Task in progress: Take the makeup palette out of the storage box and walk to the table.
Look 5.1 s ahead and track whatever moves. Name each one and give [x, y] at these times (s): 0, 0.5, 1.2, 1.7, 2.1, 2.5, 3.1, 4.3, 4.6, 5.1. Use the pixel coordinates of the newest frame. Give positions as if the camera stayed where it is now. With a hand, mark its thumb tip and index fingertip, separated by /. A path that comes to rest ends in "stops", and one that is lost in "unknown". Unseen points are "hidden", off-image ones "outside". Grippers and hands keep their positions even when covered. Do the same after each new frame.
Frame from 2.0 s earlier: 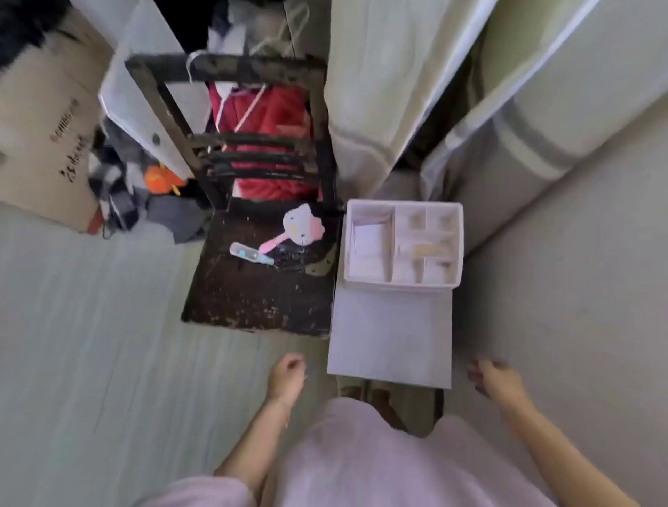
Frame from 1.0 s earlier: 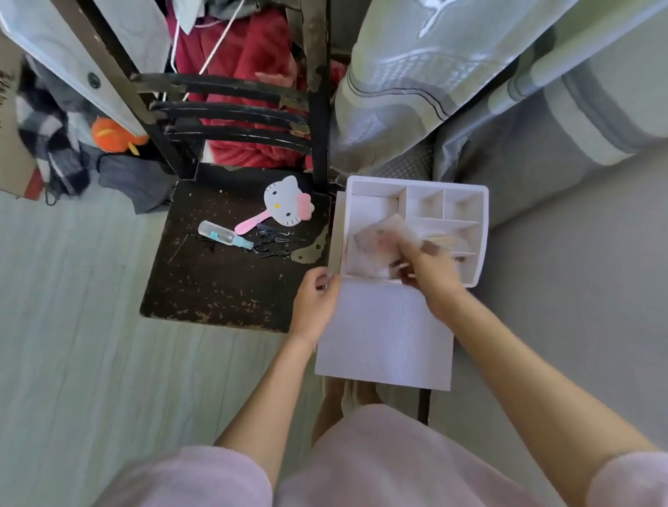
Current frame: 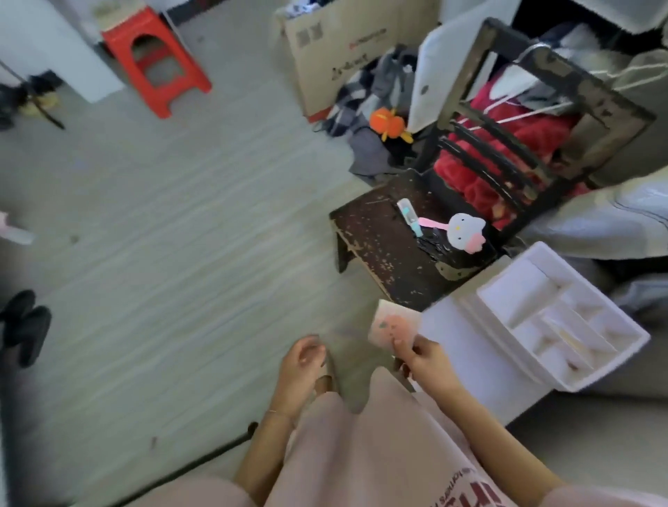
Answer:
small pink paper booklet: [395, 326] [335, 286] [236, 169] [159, 106] [108, 71] [96, 42] outside outside outside outside
left hand: [323, 346]/[324, 336] [174, 362]/[180, 360] [119, 249]/[128, 248] [70, 189]/[78, 189] [14, 138]/[21, 139] [3, 79]/[10, 80] outside outside outside outside
right hand: [395, 339]/[394, 355] [338, 298]/[341, 309] [242, 179]/[241, 185] [163, 110]/[166, 117] [112, 75]/[115, 81] [101, 48]/[100, 52] outside/[46, 4] outside outside outside

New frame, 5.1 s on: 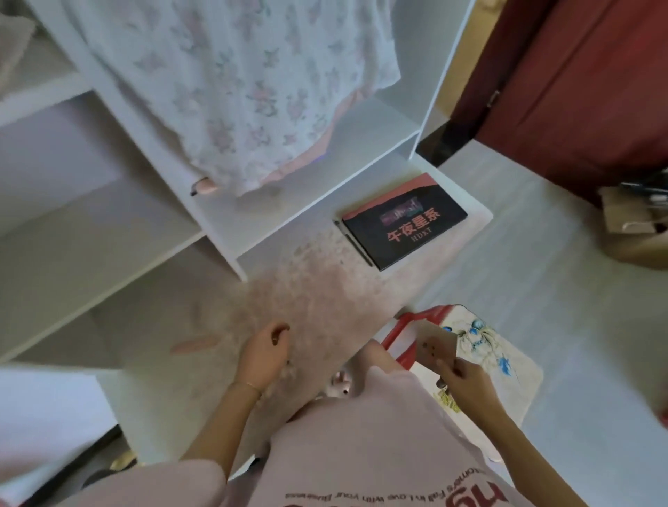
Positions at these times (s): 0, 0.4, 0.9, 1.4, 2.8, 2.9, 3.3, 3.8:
small pink paper booklet: [435, 346] [408, 291] [338, 250] [326, 252] [337, 264] [332, 270] [289, 282] [313, 278]
left hand: [284, 332]/[289, 326] [329, 303]/[315, 277] [314, 266]/[294, 267] [316, 266]/[291, 262] [341, 266]/[330, 248] [330, 265]/[324, 252] [292, 276]/[282, 282] [321, 275]/[297, 274]
right hand: [438, 361]/[433, 376] [410, 298]/[409, 313] [343, 240]/[335, 232] [336, 243]/[314, 223] [359, 241]/[344, 221] [356, 246]/[341, 221] [354, 256]/[336, 247] [393, 267]/[363, 234]

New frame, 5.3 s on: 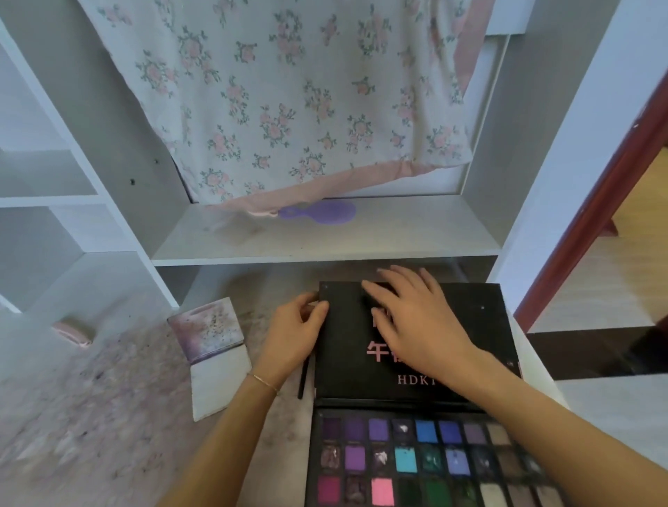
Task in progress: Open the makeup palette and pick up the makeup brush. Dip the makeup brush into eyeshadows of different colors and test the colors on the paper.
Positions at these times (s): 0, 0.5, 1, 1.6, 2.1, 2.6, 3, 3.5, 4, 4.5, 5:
small pink paper booklet: [214, 355] [214, 355] [214, 355] [214, 355] [218, 355] [219, 365] [261, 370] [296, 366] stops
large black eyeshadow palette: [420, 402] [416, 404] [377, 359] [412, 342] stops
thin black makeup brush: [306, 368] [306, 368] [306, 368] [306, 368] [259, 324] [273, 318] [358, 337] [383, 323] [373, 339] [370, 334] [369, 335]
left hand: [328, 298]/[331, 290] [369, 366]/[354, 317] [334, 329]/[322, 288] [266, 334]/[272, 314] [195, 340]/[193, 333] [190, 343]/[201, 354] [237, 341]/[247, 343] [271, 337]/[283, 339] [260, 334]/[273, 333] [262, 334]/[266, 321] [261, 335]/[268, 324]
right hand: [371, 303]/[360, 272] [380, 364]/[385, 319] [346, 322]/[350, 289] [302, 318]/[302, 303] [260, 320]/[274, 318] [282, 307]/[276, 310] [354, 326]/[334, 319] [363, 323]/[354, 329] [355, 341]/[348, 342] [351, 342]/[348, 350] [351, 341]/[348, 349]

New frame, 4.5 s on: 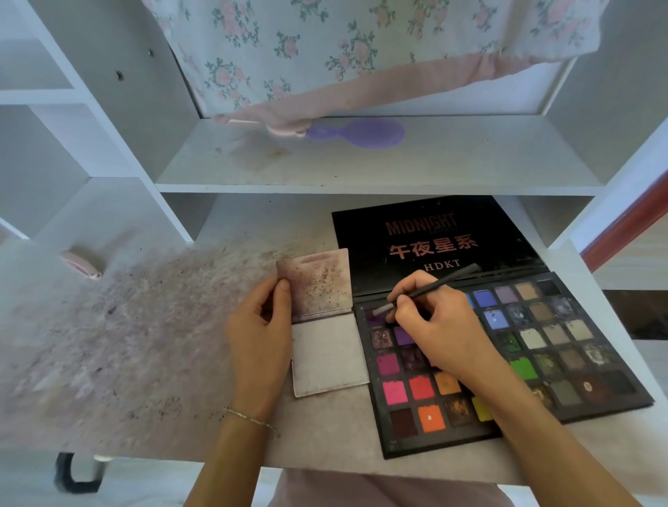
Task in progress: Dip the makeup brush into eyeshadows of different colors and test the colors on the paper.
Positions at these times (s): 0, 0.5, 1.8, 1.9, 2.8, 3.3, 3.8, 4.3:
thin black makeup brush: [425, 290] [423, 291] [337, 302] [335, 303] [335, 307] [337, 304] [348, 291] [434, 284]
left hand: [286, 279]/[292, 265] [286, 280]/[295, 269] [284, 282]/[290, 280] [285, 282]/[290, 281] stops
right hand: [394, 295]/[389, 304] [393, 294]/[389, 303] [312, 310]/[311, 315] [311, 313]/[312, 318] [311, 315]/[313, 320] [310, 313]/[313, 318] [326, 299]/[317, 301] [402, 279]/[395, 286]

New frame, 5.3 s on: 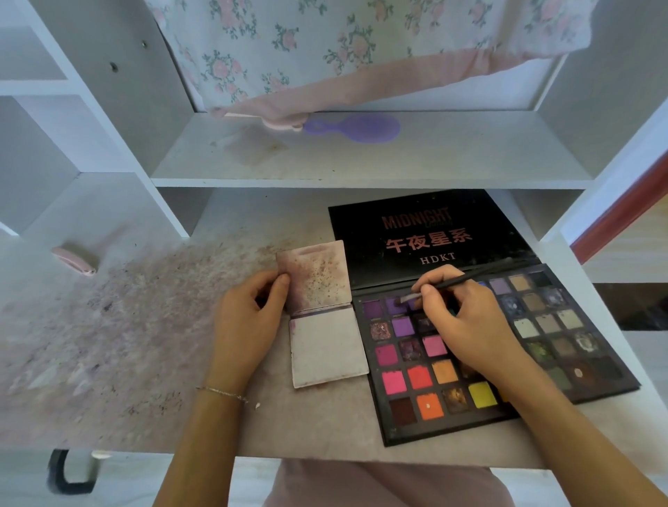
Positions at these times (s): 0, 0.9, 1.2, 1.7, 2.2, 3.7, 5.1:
thin black makeup brush: [454, 281] [448, 273] [374, 285] [346, 299] [343, 300] [344, 301] [496, 272]
right hand: [418, 286]/[412, 293] [412, 278]/[409, 280] [342, 291]/[346, 294] [321, 303]/[321, 306] [320, 305]/[321, 309] [318, 305]/[321, 311] [453, 269]/[445, 265]

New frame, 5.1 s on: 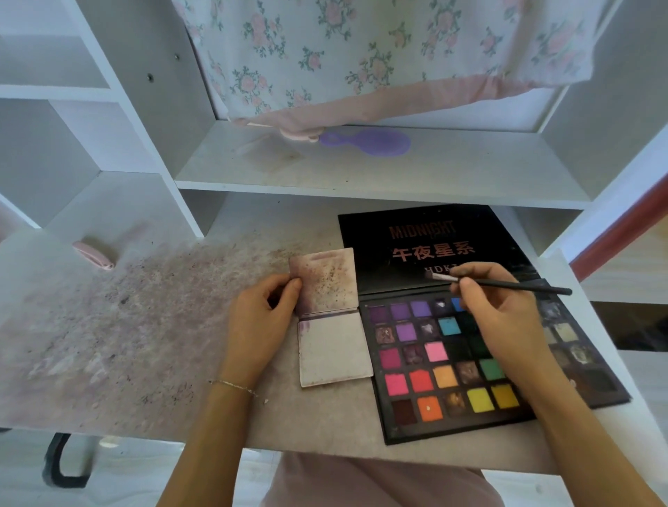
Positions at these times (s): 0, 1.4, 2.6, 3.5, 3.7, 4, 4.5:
thin black makeup brush: [498, 283] [478, 287] [361, 301] stops
right hand: [457, 279]/[449, 275] [445, 292]/[441, 298] [338, 305]/[335, 308] [334, 312]/[331, 317] stops

